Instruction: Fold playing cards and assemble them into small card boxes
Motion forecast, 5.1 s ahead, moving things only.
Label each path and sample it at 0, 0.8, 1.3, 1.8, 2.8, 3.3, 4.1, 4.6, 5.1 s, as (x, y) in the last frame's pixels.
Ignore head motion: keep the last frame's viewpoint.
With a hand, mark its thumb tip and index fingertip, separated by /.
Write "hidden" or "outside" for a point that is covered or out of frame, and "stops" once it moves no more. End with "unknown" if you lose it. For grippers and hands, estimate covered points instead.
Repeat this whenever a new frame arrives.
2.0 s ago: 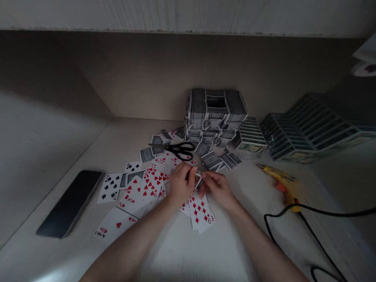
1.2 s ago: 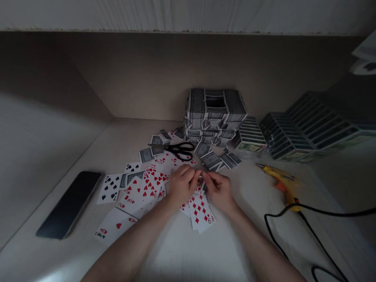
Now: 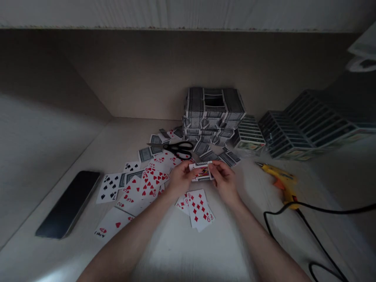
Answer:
folded face card: (201, 172) (197, 167) (198, 170) (197, 175) (197, 177) (197, 179) (197, 185) (196, 179) (197, 183)
left hand: (201, 170)/(197, 170) (194, 165)/(197, 166) (192, 165)/(192, 163) (190, 167)/(192, 165) (193, 168)/(194, 169) unknown
right hand: (211, 166)/(209, 164) (204, 170)/(208, 169) (204, 169)/(204, 167) (203, 171)/(202, 169) (203, 173)/(200, 168) (204, 174)/(199, 169) (201, 174)/(197, 188) (202, 171)/(193, 182) (199, 176)/(196, 186)

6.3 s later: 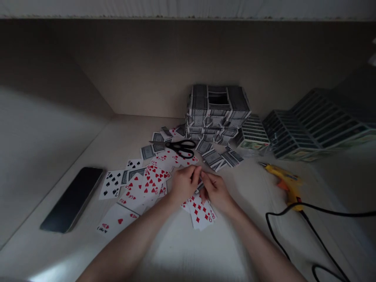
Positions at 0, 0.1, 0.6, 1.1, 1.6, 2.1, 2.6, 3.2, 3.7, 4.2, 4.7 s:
folded face card: (200, 184) (200, 185) (201, 183) (200, 184) (197, 179) (197, 180) (199, 182) (201, 181) (203, 182) (199, 173) (201, 170)
left hand: (199, 169)/(197, 179) (199, 170)/(196, 179) (200, 171)/(198, 176) (201, 172)/(198, 175) (195, 163)/(196, 172) (196, 163)/(197, 172) (200, 170)/(197, 176) (199, 167)/(193, 180) (201, 171)/(195, 183) (195, 164)/(190, 176) (197, 166)/(196, 162)
right hand: (201, 174)/(199, 186) (201, 174)/(199, 186) (201, 173)/(199, 183) (201, 174)/(199, 185) (201, 173)/(194, 176) (201, 174)/(195, 176) (201, 172)/(196, 179) (206, 172)/(207, 184) (205, 172)/(207, 183) (199, 175)/(201, 178) (207, 170)/(204, 172)

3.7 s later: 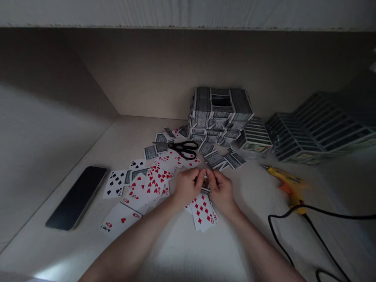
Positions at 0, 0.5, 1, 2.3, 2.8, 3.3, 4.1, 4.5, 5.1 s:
folded face card: (206, 183) (202, 174) (204, 171) (201, 173) (193, 158) (206, 175) (211, 175) (206, 171) (206, 171)
folded red number card: hidden hidden hidden (205, 173) (211, 168) (216, 168) (220, 168) (214, 169) (210, 171)
left hand: (204, 172)/(198, 184) (197, 165)/(193, 177) (200, 167)/(199, 163) (199, 167)/(203, 164) (188, 159)/(186, 158) (207, 177)/(206, 170) (212, 187)/(211, 180) (210, 182)/(209, 162) (205, 182)/(205, 162)
right hand: (208, 173)/(209, 184) (202, 175)/(203, 179) (210, 170)/(206, 172) (206, 174)/(207, 165) (216, 168)/(211, 163) (216, 168)/(216, 160) (224, 163)/(220, 160) (217, 168)/(217, 160) (210, 172)/(209, 161)

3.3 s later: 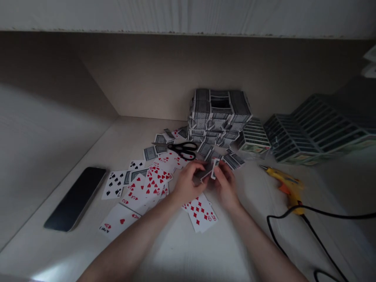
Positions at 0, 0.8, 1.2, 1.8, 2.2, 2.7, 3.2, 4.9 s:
folded face card: (205, 175) (210, 176) (206, 172) (205, 172) (205, 171) (207, 169) (210, 170) (206, 166)
left hand: (206, 178)/(205, 171) (211, 188)/(210, 181) (209, 182)/(208, 163) (204, 183)/(204, 162) (205, 184)/(204, 164) (206, 182)/(205, 164) (210, 184)/(212, 166) (202, 175)/(204, 158)
right hand: (215, 169)/(215, 161) (223, 164)/(219, 161) (216, 168)/(216, 161) (209, 172)/(208, 162) (206, 175)/(208, 163) (207, 174)/(209, 161) (209, 176)/(212, 161) (215, 167)/(214, 162)

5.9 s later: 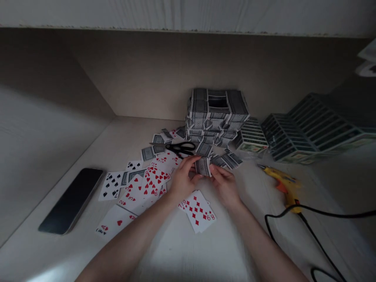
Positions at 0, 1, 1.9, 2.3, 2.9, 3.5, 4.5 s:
folded face card: (202, 167) (205, 169) (206, 170) (204, 167) (206, 175) (210, 178) (197, 172)
left hand: (200, 176)/(201, 158) (200, 177)/(203, 161) (200, 177)/(204, 161) (198, 176)/(202, 161) (209, 186)/(208, 166) (213, 191)/(209, 170) (199, 221)/(196, 187)
right hand: (212, 168)/(207, 165) (212, 168)/(209, 166) (215, 167)/(209, 171) (204, 173)/(204, 166) (213, 167)/(208, 172) (219, 167)/(217, 185) (211, 170)/(211, 183)

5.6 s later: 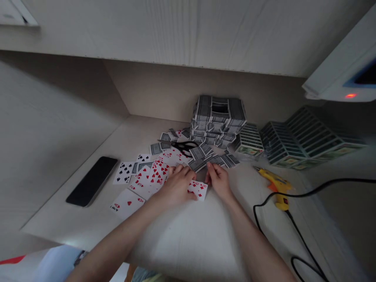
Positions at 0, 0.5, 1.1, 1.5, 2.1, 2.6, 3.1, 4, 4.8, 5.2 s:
nine and eight of diamonds cards: (197, 190) (195, 184) (197, 167) (199, 163) (196, 166) (198, 165) stops
left hand: (197, 198)/(194, 183) (194, 188)/(192, 179) (198, 164)/(196, 160) (197, 158)/(193, 164) (194, 159)/(192, 163) (194, 160)/(193, 161) (193, 159)/(194, 162) (191, 161)/(194, 161) (198, 164)/(198, 163) (200, 164)/(197, 163)
right hand: (208, 165)/(208, 176) (195, 183)/(199, 183) (203, 167)/(202, 170) (201, 165)/(203, 166) (204, 162)/(203, 168) (200, 164)/(199, 165) stops

